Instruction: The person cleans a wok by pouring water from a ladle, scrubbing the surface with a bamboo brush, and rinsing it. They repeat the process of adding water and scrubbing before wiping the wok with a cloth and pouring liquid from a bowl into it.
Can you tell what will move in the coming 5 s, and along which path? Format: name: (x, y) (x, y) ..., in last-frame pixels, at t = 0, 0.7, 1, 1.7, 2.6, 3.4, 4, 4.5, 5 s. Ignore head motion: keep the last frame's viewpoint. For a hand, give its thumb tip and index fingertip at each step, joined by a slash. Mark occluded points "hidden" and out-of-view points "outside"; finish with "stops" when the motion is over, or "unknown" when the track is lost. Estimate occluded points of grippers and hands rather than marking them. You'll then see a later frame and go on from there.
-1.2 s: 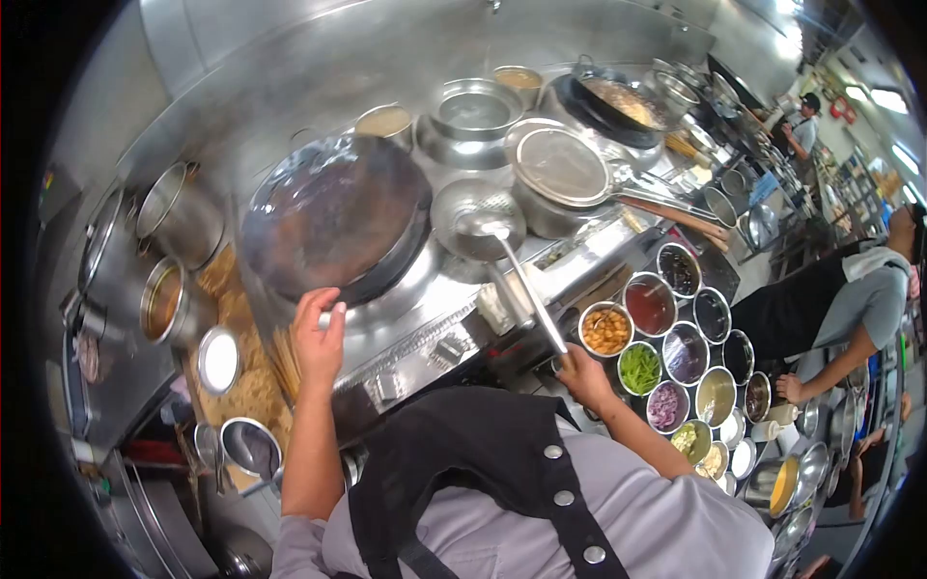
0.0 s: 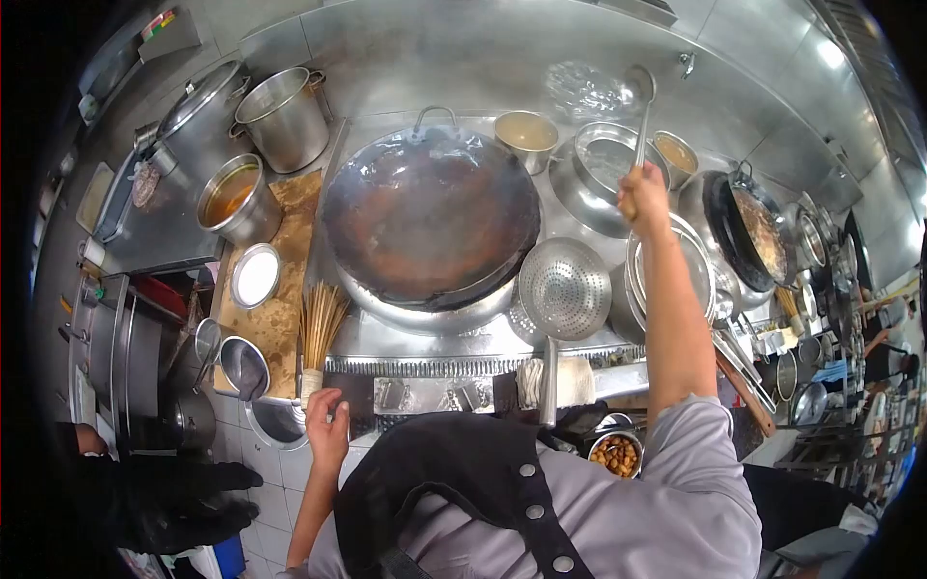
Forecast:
large black wok: (430, 214) (430, 214) (430, 214) (430, 214) (430, 214) (435, 180) (450, 166) (431, 207) (414, 241)
long steel ladle with wooden grip: (642, 127) (566, 349) (568, 365) stops
bamboo wok brush: (319, 336) (297, 328) (282, 273) hidden (317, 339) stops
left hand: (345, 403)/(339, 393) (296, 373)/(286, 346) (284, 319)/(278, 297) (389, 375)/(389, 369) (372, 360)/(365, 333) (417, 228)/(414, 213) (406, 192)/(400, 182) (425, 315)/(420, 302) (359, 325)/(344, 309)
right hand: (623, 175)/(635, 159) (541, 463)/(557, 436) (564, 479)/(557, 470) (546, 509)/(549, 506) (532, 517)/(542, 509) (542, 497)/(549, 491) (549, 467)/(553, 461) (535, 434)/(540, 426) unknown

